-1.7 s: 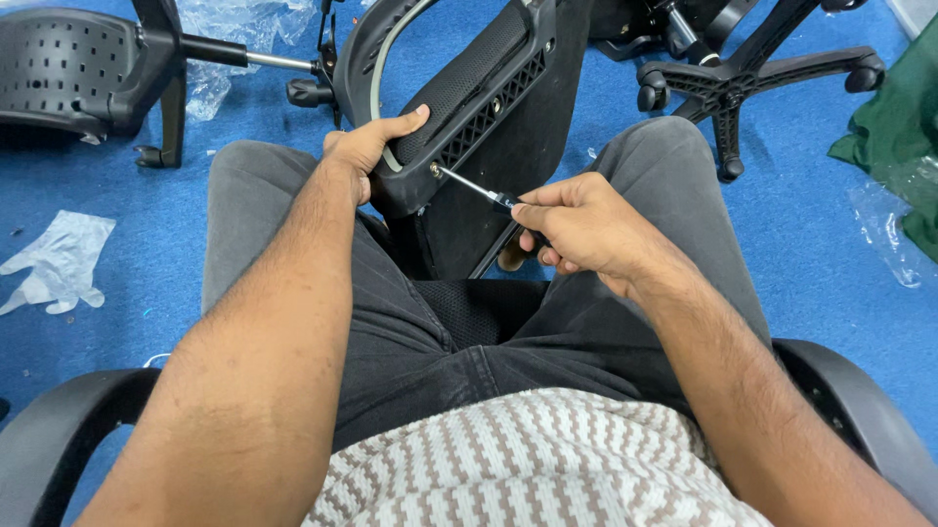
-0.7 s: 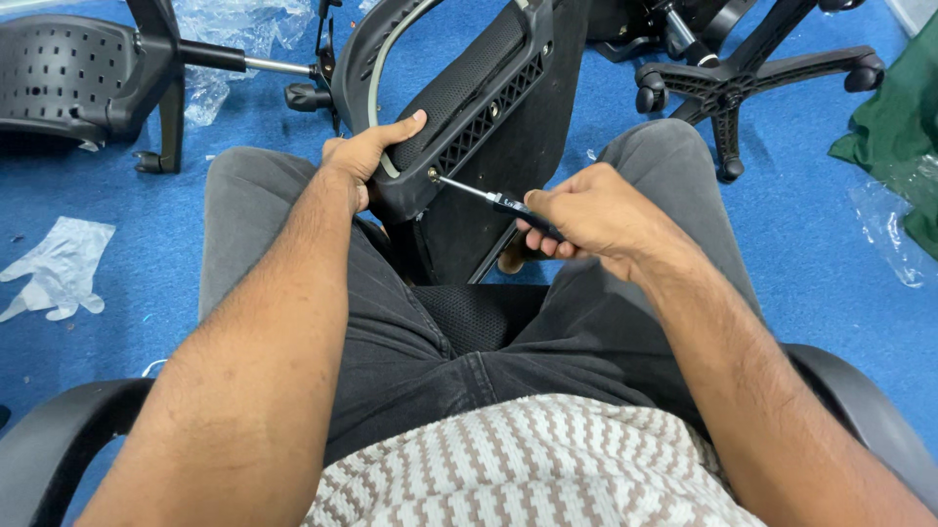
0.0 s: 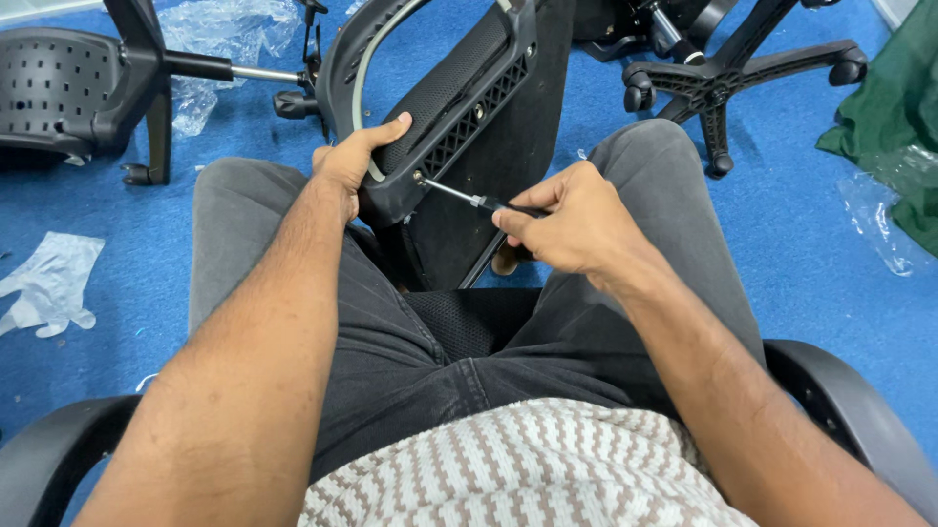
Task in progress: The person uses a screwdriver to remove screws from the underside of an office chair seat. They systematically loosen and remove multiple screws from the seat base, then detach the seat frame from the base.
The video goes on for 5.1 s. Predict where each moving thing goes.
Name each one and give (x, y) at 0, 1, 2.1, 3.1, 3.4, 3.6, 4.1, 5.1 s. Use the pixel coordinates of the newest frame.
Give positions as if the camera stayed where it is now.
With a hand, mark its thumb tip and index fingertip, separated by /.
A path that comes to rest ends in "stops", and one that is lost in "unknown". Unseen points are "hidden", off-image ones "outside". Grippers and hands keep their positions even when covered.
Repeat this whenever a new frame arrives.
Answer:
black-handled screwdriver: (490, 203) (495, 212) (494, 211) (500, 199) (506, 203) (505, 196) (510, 200) (529, 131)
left hand: (401, 120)/(363, 153) (356, 115)/(338, 165) (354, 117)/(336, 164) (353, 115)/(329, 167) (353, 114)/(331, 165) (355, 114)/(334, 165) (355, 119)/(336, 171) (430, 143)/(409, 178)
right hand: (507, 217)/(508, 226) (523, 199)/(514, 236) (513, 212)/(510, 220) (524, 192)/(521, 210) (525, 177)/(520, 213) (526, 199)/(527, 198) (533, 212)/(529, 212) (497, 138)/(511, 177)

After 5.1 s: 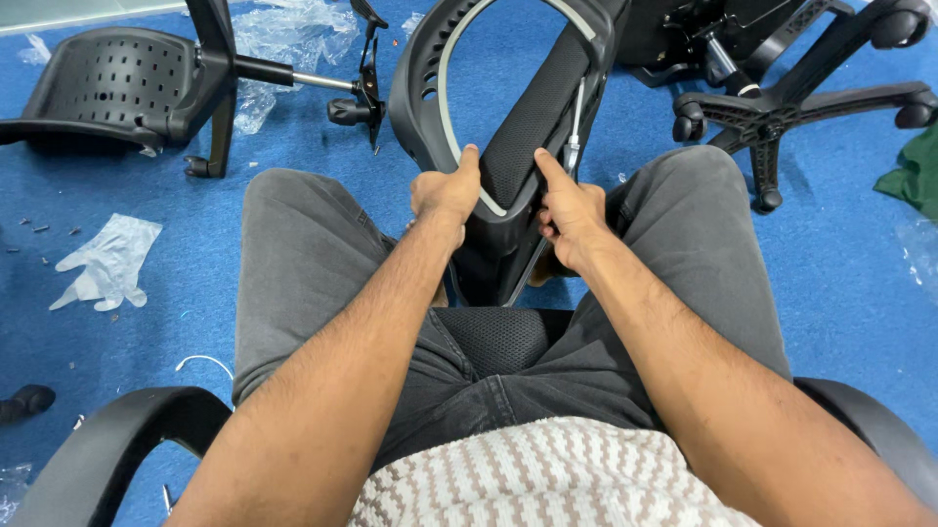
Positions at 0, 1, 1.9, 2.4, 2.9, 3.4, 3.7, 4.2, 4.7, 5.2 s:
black-handled screwdriver: (573, 146) (535, 127) (557, 133) (584, 141) (575, 148) (545, 132) (521, 123) (477, 148) (510, 168) (517, 152)
black chair seat with armrest: (520, 139) (489, 141) (510, 151) (522, 146) (525, 158) (500, 142) (480, 133) (429, 141) (433, 146) (436, 148)
left hand: (473, 152)/(449, 184) (443, 174)/(431, 209) (470, 175)/(452, 207) (494, 167)/(441, 198) (499, 181)/(429, 219) (470, 158)/(434, 204) (442, 142)/(418, 181) (353, 134)/(356, 154) stops
right hand: (540, 152)/(551, 191) (509, 147)/(534, 188) (546, 160)/(558, 189) (560, 167)/(573, 193) (563, 164)/(567, 188) (531, 161)/(539, 177) (505, 157)/(513, 166) (495, 166)/(478, 162) (535, 164)/(541, 176) (536, 140)/(533, 124)

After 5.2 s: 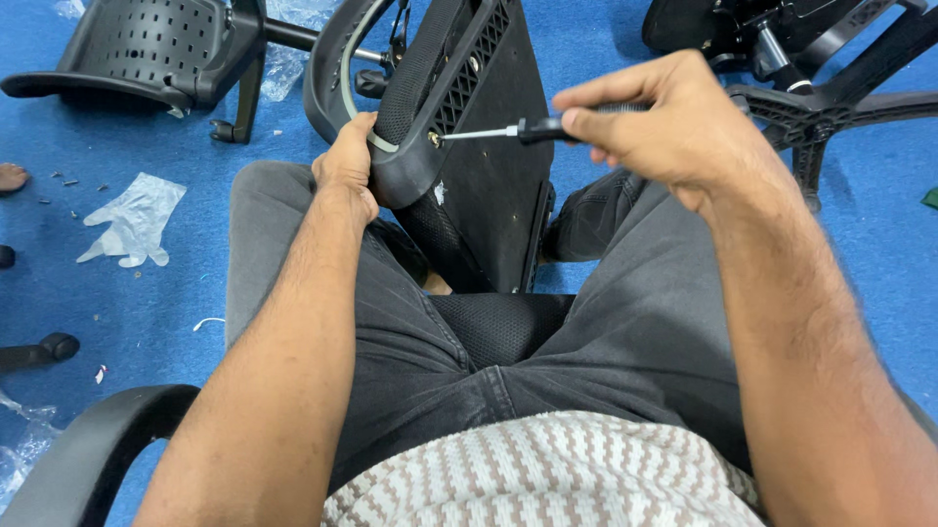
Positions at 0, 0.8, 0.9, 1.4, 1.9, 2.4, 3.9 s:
right hand: (560, 118)/(558, 101) (570, 105)/(587, 96) (581, 96)/(598, 119) (576, 87)/(605, 134) (578, 97)/(596, 128) (586, 94)/(600, 128) (558, 110)/(570, 152)

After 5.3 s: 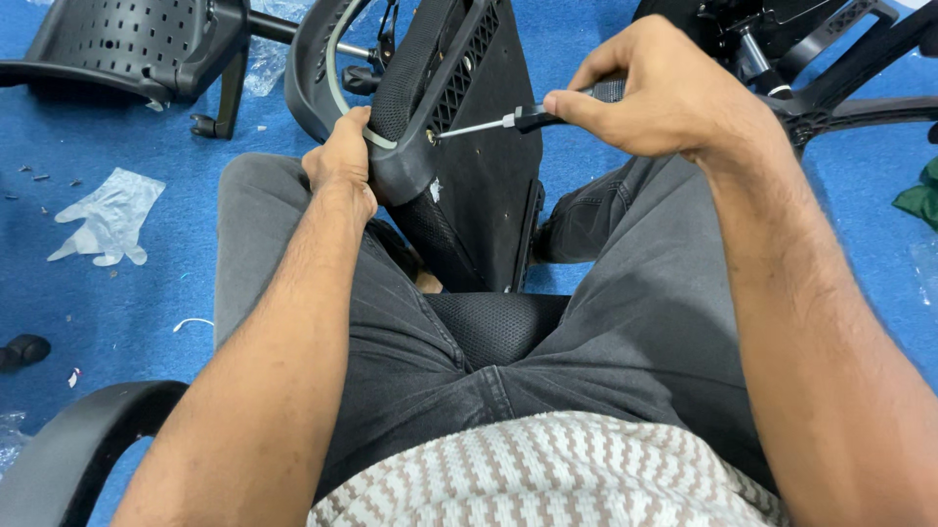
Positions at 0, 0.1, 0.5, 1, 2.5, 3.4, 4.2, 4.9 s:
black-handled screwdriver: (531, 117) (532, 113) (534, 120) (528, 125) (518, 76) (564, 71) (557, 65) (563, 74)
black chair seat with armrest: (446, 123) (447, 124) (446, 125) (441, 124) (469, 118) (493, 119) (499, 116) (494, 111)
left hand: (362, 108)/(360, 135) (362, 107)/(363, 133) (363, 110)/(364, 133) (356, 111)/(360, 135) (420, 119)/(402, 154) (471, 106)/(412, 124) (482, 111)/(385, 142) (503, 123)/(408, 122)
right hand: (562, 109)/(581, 111) (552, 115)/(572, 100) (564, 85)/(591, 134) (548, 91)/(564, 125) (484, 93)/(512, 136) (541, 97)/(550, 135) (538, 90)/(556, 129) (544, 101)/(557, 138)

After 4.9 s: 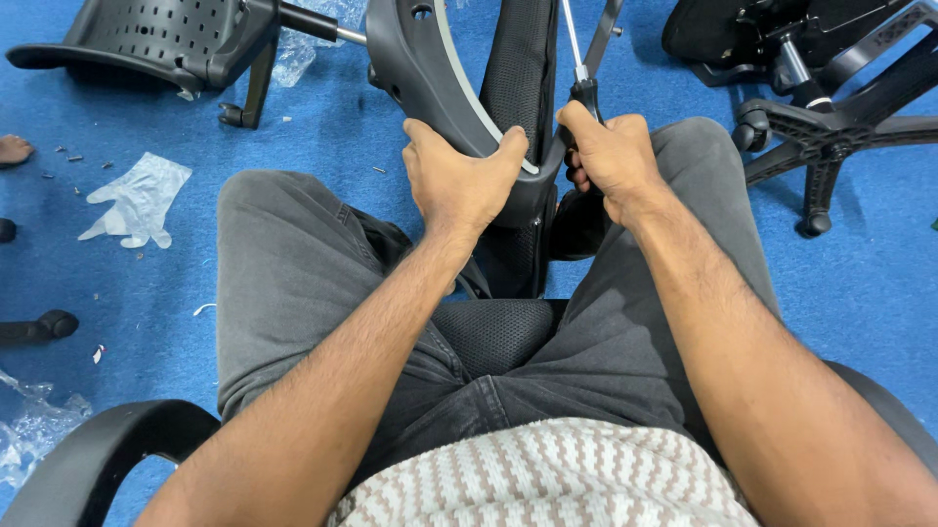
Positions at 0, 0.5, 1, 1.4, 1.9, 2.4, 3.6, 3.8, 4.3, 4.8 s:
black-handled screwdriver: (583, 85) (595, 129) (642, 183) (640, 190) (639, 192) (639, 187) (633, 189) (635, 180) (632, 182) (632, 170)
left hand: (518, 133)/(422, 127) (495, 129)/(428, 123) (485, 133)/(432, 122) (487, 135)/(434, 125) (487, 134)/(432, 125) (485, 132)/(434, 124) stops
right hand: (562, 112)/(573, 150) (603, 116)/(597, 148) (671, 178)/(684, 205) (665, 181)/(679, 210) (666, 184)/(681, 211) (666, 182)/(678, 208) (649, 180)/(669, 220) (650, 198)/(648, 181) (668, 150)/(661, 161) (708, 130)/(691, 202)

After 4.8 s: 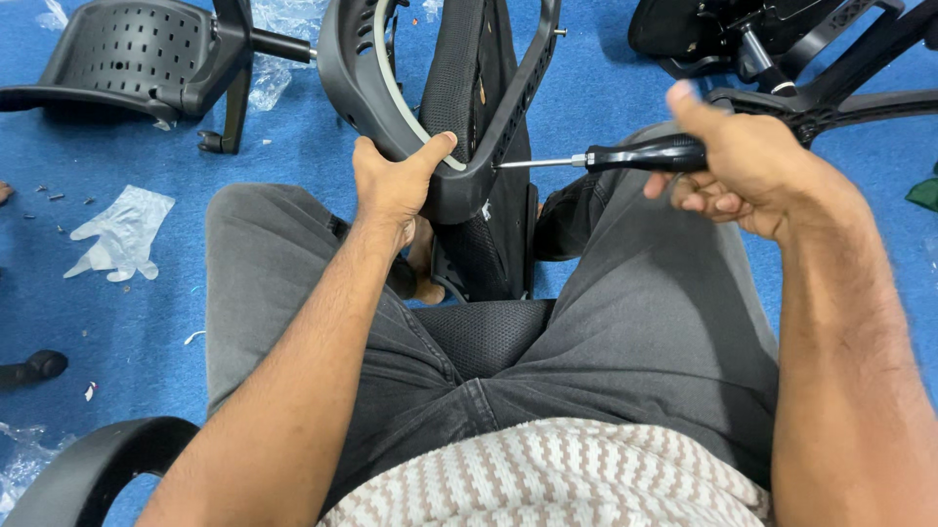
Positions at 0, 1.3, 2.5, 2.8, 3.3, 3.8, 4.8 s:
black-handled screwdriver: (601, 158) (567, 156) (566, 134) (565, 142) (564, 141) (566, 129) (572, 124)
black chair seat with armrest: (462, 122) (439, 124) (441, 122) (440, 121) (440, 121) (440, 124) (446, 127)
left hand: (449, 135)/(405, 134) (387, 110)/(372, 147) (388, 122)/(365, 154) (387, 122)/(362, 157) (387, 122)/(358, 157) (389, 127)/(360, 160) (402, 127)/(370, 158)
right hand: (669, 113)/(660, 184) (616, 125)/(611, 182) (581, 130)/(591, 123) (594, 116)/(613, 165) (593, 134)/(614, 148) (595, 124)/(604, 106) (614, 85)/(615, 105)

